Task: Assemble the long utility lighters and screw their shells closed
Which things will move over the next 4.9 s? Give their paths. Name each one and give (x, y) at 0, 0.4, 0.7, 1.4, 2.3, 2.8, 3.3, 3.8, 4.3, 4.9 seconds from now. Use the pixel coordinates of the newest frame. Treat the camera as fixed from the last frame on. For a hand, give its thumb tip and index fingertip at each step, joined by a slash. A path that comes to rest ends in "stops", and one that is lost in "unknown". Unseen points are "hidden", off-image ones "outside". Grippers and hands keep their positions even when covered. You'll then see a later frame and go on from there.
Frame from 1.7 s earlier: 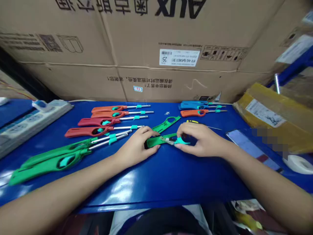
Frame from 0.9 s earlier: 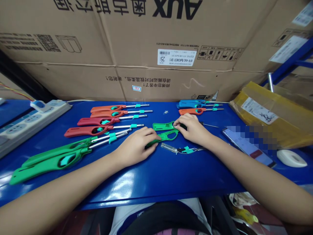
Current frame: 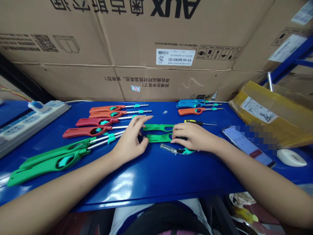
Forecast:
green lighter shell half: (161, 138) (164, 140) (164, 142) (163, 143) (163, 142) (160, 143) (160, 143) (163, 148) (163, 152) (164, 153)
clear gas tank: (168, 148) (169, 150) (162, 151) (160, 151) (163, 151) (151, 136) (154, 136) (156, 134) stops
teal plastic trigger: (188, 151) (186, 150) (179, 149) (174, 148) (172, 150) (174, 144) (175, 139) (174, 136) stops
metal lighter nozzle with wired igniter: (199, 151) (183, 148) (181, 138) (183, 144) (182, 148) (176, 145) (180, 145) (185, 135) (194, 147) (191, 148)
left hand: (145, 136)/(154, 119) (162, 155)/(168, 149) (163, 155)/(165, 153) (162, 155)/(160, 152) (164, 155)/(167, 150) (153, 140)/(156, 136) (154, 141)/(156, 138) (158, 150)/(160, 147) (156, 143)/(159, 137) (158, 150)/(162, 134)
right hand: (171, 141)/(175, 143) (179, 154)/(182, 153) (173, 141)/(172, 139) (176, 151)/(178, 150) (173, 152)/(175, 157) (175, 157)/(174, 155) (178, 146)/(187, 148) (180, 135)/(187, 137) (179, 135)/(174, 134) (188, 145)/(184, 144)

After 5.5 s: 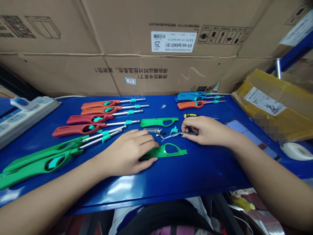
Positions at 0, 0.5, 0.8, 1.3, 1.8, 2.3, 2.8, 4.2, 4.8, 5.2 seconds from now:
metal lighter nozzle with wired igniter: (186, 133) (185, 133) (186, 138) (178, 138) (177, 137) (180, 138) (179, 136) (179, 135) (179, 139) (183, 138)
left hand: (157, 158)/(158, 150) (159, 164)/(159, 152) (158, 153)/(159, 145) (155, 141)/(158, 139) (156, 141)/(157, 138) (157, 140)/(159, 139) (158, 137)/(157, 139) (155, 136)/(158, 132) (155, 135)/(157, 132) (155, 142)/(158, 138)
right hand: (185, 136)/(186, 134) (184, 135)/(185, 134) (180, 142)/(179, 138) (172, 140)/(174, 140) (173, 136)/(175, 138) (174, 137)/(174, 137) (175, 138)/(174, 140) (175, 136)/(174, 137) (176, 143)/(171, 145) (183, 140)/(179, 139)

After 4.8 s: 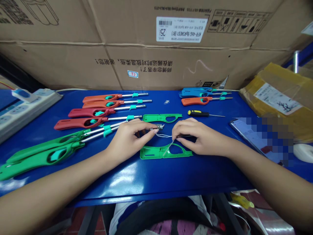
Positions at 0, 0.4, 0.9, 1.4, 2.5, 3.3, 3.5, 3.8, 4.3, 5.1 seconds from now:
green lighter shell half: (165, 152) (165, 152) (165, 152) (163, 145) (161, 140) (161, 141) (161, 140) stops
metal lighter nozzle with wired igniter: (182, 136) (187, 135) (184, 136) (188, 132) (188, 140) (182, 142) (183, 141) (182, 142) (181, 143) (187, 143)
left hand: (158, 131)/(160, 128) (158, 138)/(161, 134) (161, 148)/(162, 140) (158, 153)/(156, 144) (157, 150)/(155, 139) (157, 142)/(160, 141) (158, 142)/(160, 141) (158, 141)/(161, 139) (158, 144)/(161, 140) (157, 143)/(160, 142)
right hand: (179, 139)/(174, 142) (187, 137)/(183, 136) (179, 140)/(177, 136) (188, 136)/(187, 134) (188, 144)/(192, 140) (176, 144)/(176, 145) (176, 144)/(174, 142) (175, 145)/(174, 145) (178, 145)/(178, 146) (182, 131)/(177, 129)

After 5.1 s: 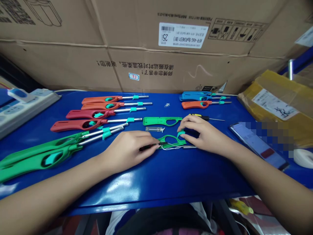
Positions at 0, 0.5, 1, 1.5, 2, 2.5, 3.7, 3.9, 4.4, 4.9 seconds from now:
metal lighter nozzle with wired igniter: (189, 147) (188, 148) (188, 141) (186, 141) (181, 145) (180, 146) (177, 147) stops
left hand: (158, 147)/(161, 145) (158, 149)/(160, 149) (156, 144)/(156, 143) (158, 144)/(159, 138) (166, 150)/(169, 149) (166, 149)/(169, 149) (168, 151)/(169, 152) (168, 152)/(169, 151) (168, 152)/(169, 151) (166, 154)/(169, 154)
right hand: (182, 135)/(178, 133) (183, 140)/(180, 137) (182, 145)/(184, 145) (180, 143)/(182, 144) (172, 150)/(173, 151) (173, 150)/(172, 148) (174, 148)/(173, 149) (175, 148)/(174, 149) (178, 148)/(174, 150) (173, 151)/(175, 151)

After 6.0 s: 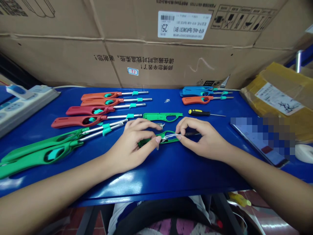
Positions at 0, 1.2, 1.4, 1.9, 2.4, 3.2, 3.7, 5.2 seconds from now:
teal plastic trigger: hidden hidden (180, 128) (180, 128) (181, 129) (172, 138) (171, 139) (168, 137)
metal lighter nozzle with wired igniter: (186, 134) (187, 139) (192, 139) (191, 141) (190, 141) (191, 139) (185, 141) (185, 141)
left hand: (160, 138)/(158, 149) (159, 135)/(158, 134) (159, 137)/(158, 137) (157, 140)/(158, 138) (156, 140)/(158, 137) (167, 145)/(171, 132) (167, 144)/(166, 144) (157, 139)/(161, 135)
right hand: (180, 136)/(185, 137) (183, 155)/(175, 143) (188, 142)/(186, 137) (188, 128)/(181, 125) (189, 130)/(189, 131) (176, 143)/(177, 145) (173, 145)/(171, 135) (176, 139)/(176, 141)

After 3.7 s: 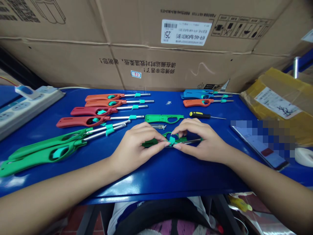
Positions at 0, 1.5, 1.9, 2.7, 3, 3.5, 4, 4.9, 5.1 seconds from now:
left hand: (169, 145)/(167, 145) (159, 140)/(162, 136) (159, 141)/(162, 139) (160, 141)/(164, 140) (159, 142)/(163, 140) (160, 141)/(163, 141) stops
right hand: (175, 146)/(173, 136) (177, 140)/(177, 142) (178, 139)/(178, 141) (179, 140)/(178, 142) (180, 141)/(179, 143) stops

